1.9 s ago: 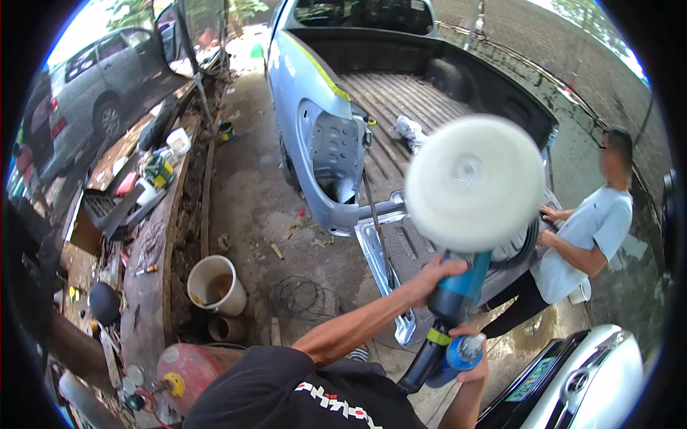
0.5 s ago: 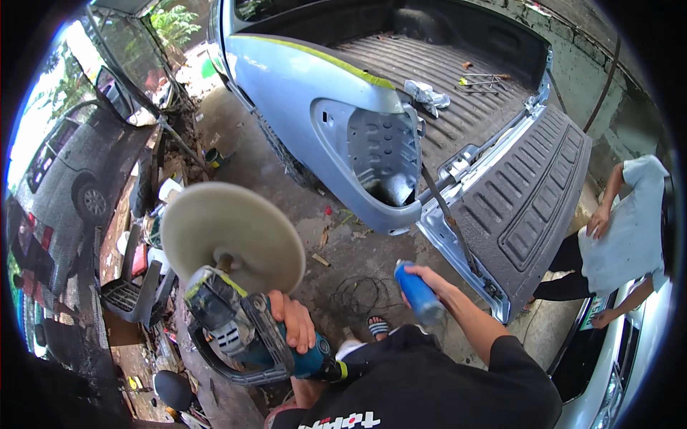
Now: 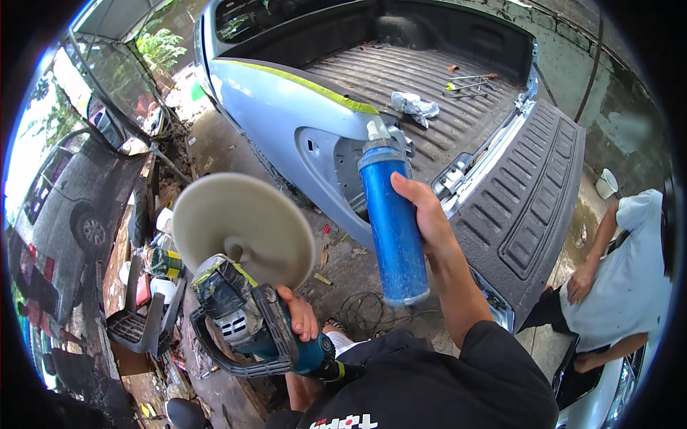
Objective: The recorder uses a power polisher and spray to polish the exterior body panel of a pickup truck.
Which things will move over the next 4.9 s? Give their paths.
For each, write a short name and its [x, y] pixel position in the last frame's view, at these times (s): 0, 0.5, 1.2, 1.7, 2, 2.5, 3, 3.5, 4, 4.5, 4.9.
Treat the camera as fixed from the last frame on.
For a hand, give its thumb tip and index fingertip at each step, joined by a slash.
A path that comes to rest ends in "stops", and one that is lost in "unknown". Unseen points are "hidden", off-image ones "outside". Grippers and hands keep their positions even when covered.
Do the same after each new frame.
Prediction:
teal power polisher with white pad: [245, 300] [241, 279] [198, 233] [171, 223] [168, 220] [170, 217] [167, 217] [183, 213] [171, 230] [203, 242] [240, 252]
blue squeeze bottle of polish: [393, 223] [379, 230] [279, 165] [253, 137] [266, 163] [275, 181] [266, 187] [284, 211] [280, 208] [323, 260] [395, 310]
left hand: [260, 321]/[285, 289] [253, 295]/[275, 261] [213, 249]/[225, 230] [185, 237]/[187, 227] [183, 229]/[190, 220] [183, 226]/[189, 218] [175, 230]/[185, 217] [189, 226]/[202, 211] [181, 236]/[186, 224] [213, 250]/[224, 229] [245, 264]/[269, 236]
right hand: [395, 172]/[378, 199] [391, 178]/[366, 199] [292, 123]/[281, 139] [257, 105]/[255, 116] [274, 130]/[273, 140] [280, 151]/[284, 162] [267, 161]/[272, 169] [290, 186]/[295, 190] [280, 184]/[283, 190] [324, 234]/[327, 239] [386, 282]/[384, 298]

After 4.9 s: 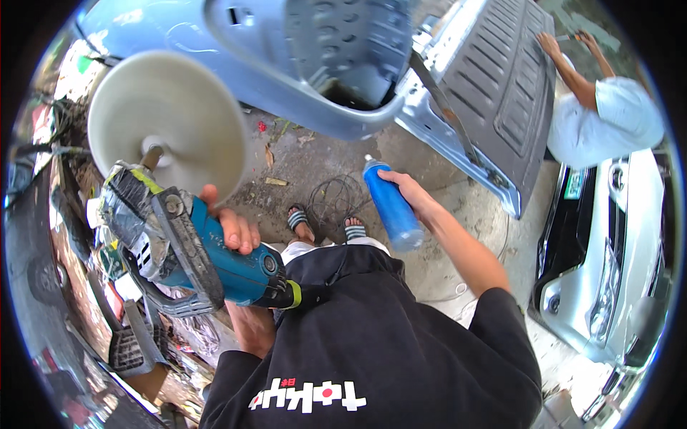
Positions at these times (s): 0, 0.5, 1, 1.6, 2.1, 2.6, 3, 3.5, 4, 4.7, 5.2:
teal power polisher with white pad: [177, 225] [171, 261] [171, 282] [136, 245] [122, 199] [113, 199] [106, 226] [122, 195] [109, 220] [115, 225] [127, 247]
blue squeeze bottle of polish: [392, 206] [405, 191] [395, 200] [300, 217] [221, 143] [243, 157] [247, 145] [353, 199] [320, 188] [304, 173] [382, 195]
left hand: [193, 238]/[207, 179] [186, 258]/[185, 225] [183, 279]/[172, 248] [153, 255]/[150, 213] [129, 207]/[137, 173] [123, 210]/[126, 184] [109, 238]/[118, 200] [120, 212]/[139, 172] [113, 228]/[124, 198] [118, 231]/[129, 204] [129, 256]/[139, 214]
right hand: [374, 176]/[371, 194] [378, 173]/[387, 169] [380, 175]/[383, 173] [277, 190]/[287, 197] [226, 103]/[242, 105] [249, 124]/[267, 126] [244, 122]/[259, 121] [356, 168]/[370, 171] [320, 161]/[332, 164] [290, 148]/[307, 147] [370, 181]/[386, 171]

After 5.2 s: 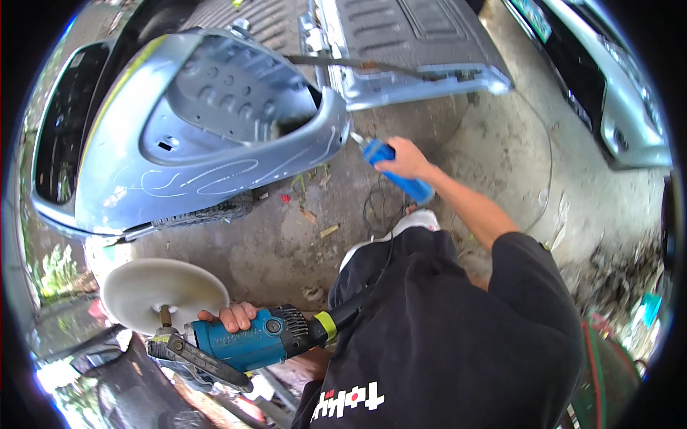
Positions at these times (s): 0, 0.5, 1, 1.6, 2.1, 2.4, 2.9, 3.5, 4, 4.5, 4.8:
teal power polisher with white pad: [204, 341] [228, 337] [248, 350] [256, 338] [255, 340] [253, 333] [251, 324] [184, 292] [232, 233] [247, 176] [211, 197]
blue squeeze bottle of polish: [397, 172] [393, 136] [259, 108] [256, 101] [282, 92] [272, 96] stops
left hand: [211, 348]/[199, 312] [257, 350]/[237, 298] [278, 351]/[255, 309] [281, 344]/[267, 303] [276, 345]/[271, 306] [276, 337]/[270, 299] [268, 327]/[258, 287] [160, 335]/[159, 268] [190, 281]/[201, 209] [194, 225]/[204, 173] [169, 240]/[180, 194]
right hand: [380, 170]/[387, 151] [394, 146]/[389, 96] [257, 120]/[251, 74] [259, 117]/[268, 57] [282, 101]/[295, 80] [284, 84]/[297, 75] [371, 270]/[356, 247] [319, 319]/[277, 246] [390, 259]/[349, 182] [416, 223]/[368, 147] [363, 244]/[324, 168]

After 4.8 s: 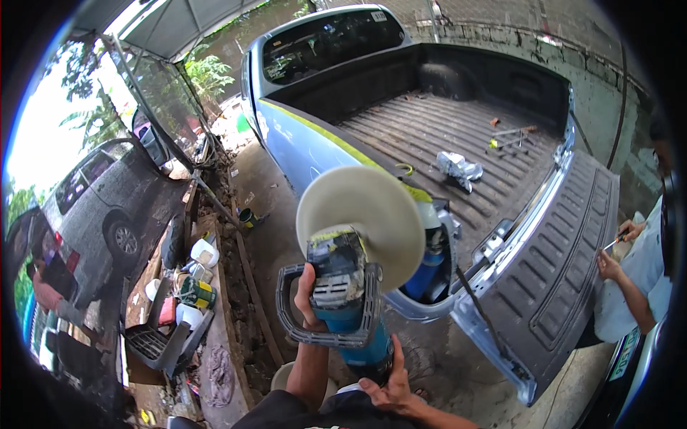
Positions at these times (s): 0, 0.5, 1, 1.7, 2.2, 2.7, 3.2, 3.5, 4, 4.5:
teal power polisher with white pad: [343, 279] [319, 250] [385, 295] [348, 261] [340, 266] [331, 263] [409, 312] [397, 308] [402, 307] [395, 311]
left hand: [303, 265]/[335, 256] [275, 232]/[324, 223] [326, 272]/[385, 258] [295, 241]/[364, 249] [285, 255]/[347, 245] [274, 246]/[330, 229] [365, 307]/[409, 270] [380, 316]/[395, 282] [373, 319]/[406, 284] [332, 318]/[390, 279]
right hand: [359, 381]/[395, 335] [345, 354]/[380, 303] [399, 411]/[449, 356] [467, 354]/[399, 367] [405, 385]/[410, 337] [359, 366]/[378, 292] [462, 387]/[470, 328] [444, 383]/[445, 332] [449, 388]/[453, 334] [472, 388]/[470, 324]

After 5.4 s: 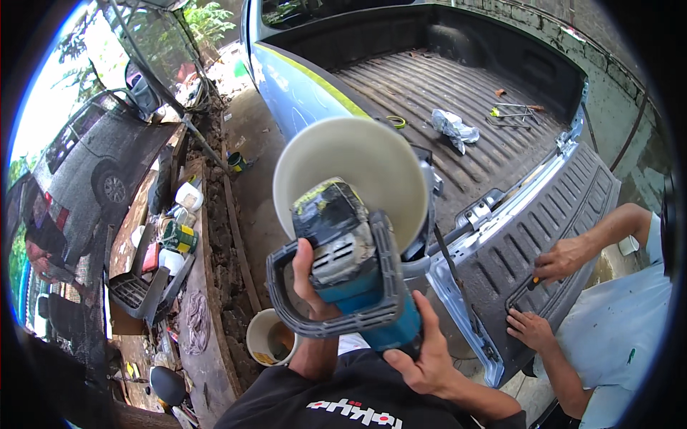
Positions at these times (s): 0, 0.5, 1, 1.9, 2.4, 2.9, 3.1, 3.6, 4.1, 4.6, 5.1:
teal power polisher with white pad: [343, 247] [270, 158] [304, 195] [272, 141] [255, 118] [255, 121] [266, 137] [289, 151] [252, 121] [253, 124] [267, 133]
left hand: [291, 238]/[344, 217] [242, 143]/[286, 138] [272, 179]/[314, 187] [252, 125]/[277, 129] [249, 98]/[271, 102] [249, 94]/[278, 100] [257, 106]/[289, 115] [270, 129]/[310, 136] [237, 117]/[275, 116] [235, 117]/[278, 116] [247, 122]/[289, 122]
right hand: [383, 357]/[416, 291] [271, 262]/[280, 214] [274, 285]/[334, 269] [247, 213]/[288, 199] [209, 201]/[258, 174] [216, 202]/[263, 177] [221, 226]/[274, 210] [232, 243]/[299, 229] [211, 190]/[253, 152] [210, 196]/[258, 167] [216, 230]/[267, 204]

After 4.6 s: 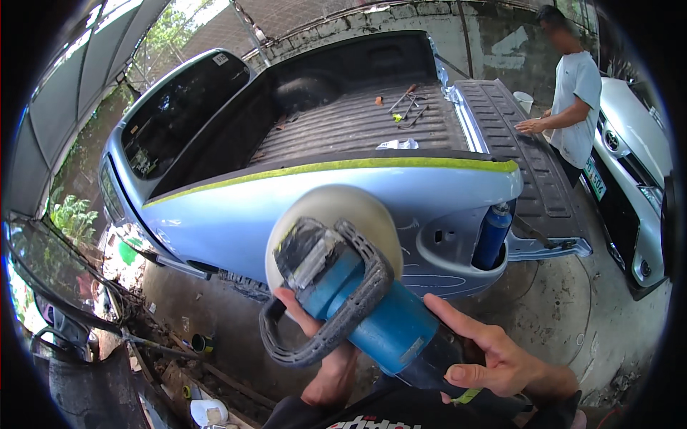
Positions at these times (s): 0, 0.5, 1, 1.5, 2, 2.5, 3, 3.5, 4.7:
teal power polisher with white pad: [335, 273] [382, 263] [492, 262] [385, 267] [301, 268] [330, 269] [419, 270] [493, 268] [357, 296]
left hand: [269, 289]/[316, 248] [315, 279]/[358, 239] [444, 263]/[475, 235] [325, 279]/[364, 249] [233, 284]/[289, 242] [247, 286]/[291, 237] [329, 280]/[384, 230] [465, 269]/[487, 242] [321, 310]/[357, 281]
right hand: [443, 379]/[427, 301] [476, 389]/[473, 316] [540, 392]/[547, 323] [472, 389]/[471, 323] [401, 370]/[371, 289] [427, 349]/[391, 284] [499, 382]/[494, 317] [545, 397]/[549, 347] [405, 379]/[429, 324]

